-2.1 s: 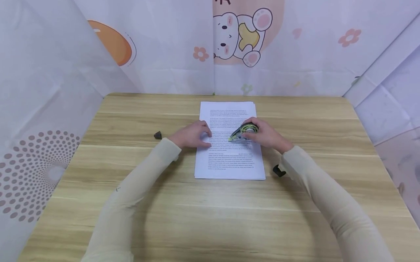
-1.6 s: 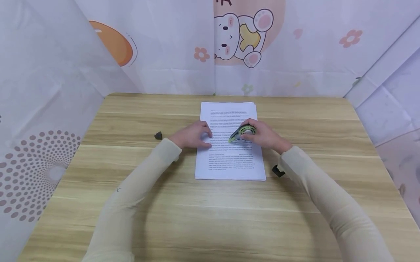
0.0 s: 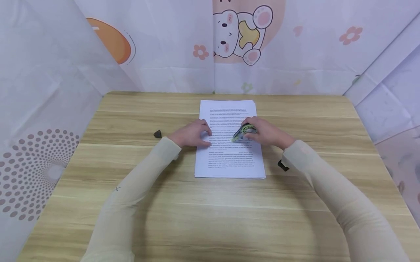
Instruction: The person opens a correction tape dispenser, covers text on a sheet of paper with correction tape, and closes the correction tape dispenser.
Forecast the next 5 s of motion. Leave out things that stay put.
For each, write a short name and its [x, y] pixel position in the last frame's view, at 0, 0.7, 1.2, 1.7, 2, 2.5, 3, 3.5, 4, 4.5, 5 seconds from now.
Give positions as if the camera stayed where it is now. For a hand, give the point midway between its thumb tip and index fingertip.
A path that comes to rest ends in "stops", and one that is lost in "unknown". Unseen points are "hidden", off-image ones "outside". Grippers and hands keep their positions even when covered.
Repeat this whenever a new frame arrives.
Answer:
green and black correction tape dispenser: [245, 132] [250, 132] [257, 131] [263, 131] [269, 131] [270, 132] [271, 133] [272, 132] [275, 131] [278, 131] [279, 132]
left hand: [209, 141] [209, 141] [209, 142] [208, 141] [209, 141] [209, 141] [208, 142] [205, 141] [197, 136] [179, 135] [160, 135]
right hand: [243, 132] [249, 132] [255, 132] [261, 132] [266, 131] [268, 132] [269, 131] [270, 127] [274, 125] [276, 126] [278, 126]

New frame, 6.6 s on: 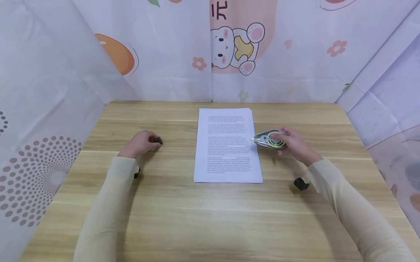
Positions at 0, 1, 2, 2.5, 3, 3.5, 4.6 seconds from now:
green and black correction tape dispenser: [272, 140] [267, 138] [256, 138] [252, 137] [248, 138] [247, 138] [243, 140]
small dark dispenser cap: [159, 140] [178, 136] [201, 139] [210, 139] [216, 140] [220, 140] [222, 141]
left hand: [156, 143] [177, 140] [200, 144] [209, 143] [216, 144] [219, 145] [223, 145]
right hand: [270, 134] [268, 130] [257, 131] [252, 130] [249, 131] [246, 131] [243, 132]

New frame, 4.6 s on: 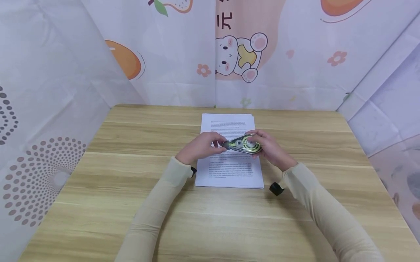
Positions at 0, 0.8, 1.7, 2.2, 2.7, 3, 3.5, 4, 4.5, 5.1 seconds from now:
green and black correction tape dispenser: [245, 144] [245, 144] [243, 145] [241, 144] [241, 144] [241, 144] [242, 144] [251, 141] [256, 140] [262, 136]
small dark dispenser cap: [225, 145] [226, 144] [224, 145] [223, 144] [224, 143] [223, 143] [223, 140] [233, 134] [238, 132] [245, 127]
left hand: [225, 149] [225, 148] [224, 149] [223, 147] [224, 147] [223, 147] [221, 144] [217, 148] [213, 153] [214, 160]
right hand: [246, 137] [245, 136] [243, 137] [242, 136] [242, 137] [241, 137] [243, 138] [253, 134] [259, 133] [266, 130]

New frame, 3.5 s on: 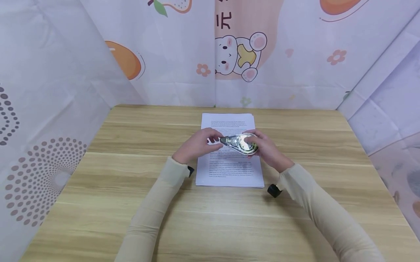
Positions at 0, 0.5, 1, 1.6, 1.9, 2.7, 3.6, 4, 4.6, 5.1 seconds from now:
green and black correction tape dispenser: [242, 143] [251, 140] [256, 139] [261, 136] [265, 134] [274, 132] [281, 132] [283, 132] [287, 132] [288, 133]
small dark dispenser cap: [223, 140] [233, 134] [238, 131] [245, 126] [250, 123] [260, 121] [269, 120] [273, 121] [278, 121] [281, 124]
left hand: [221, 144] [217, 147] [214, 153] [214, 160] [213, 163] [213, 166] stops
right hand: [243, 137] [253, 134] [258, 132] [266, 129] [270, 127] [279, 127] [288, 128] [291, 129] stops

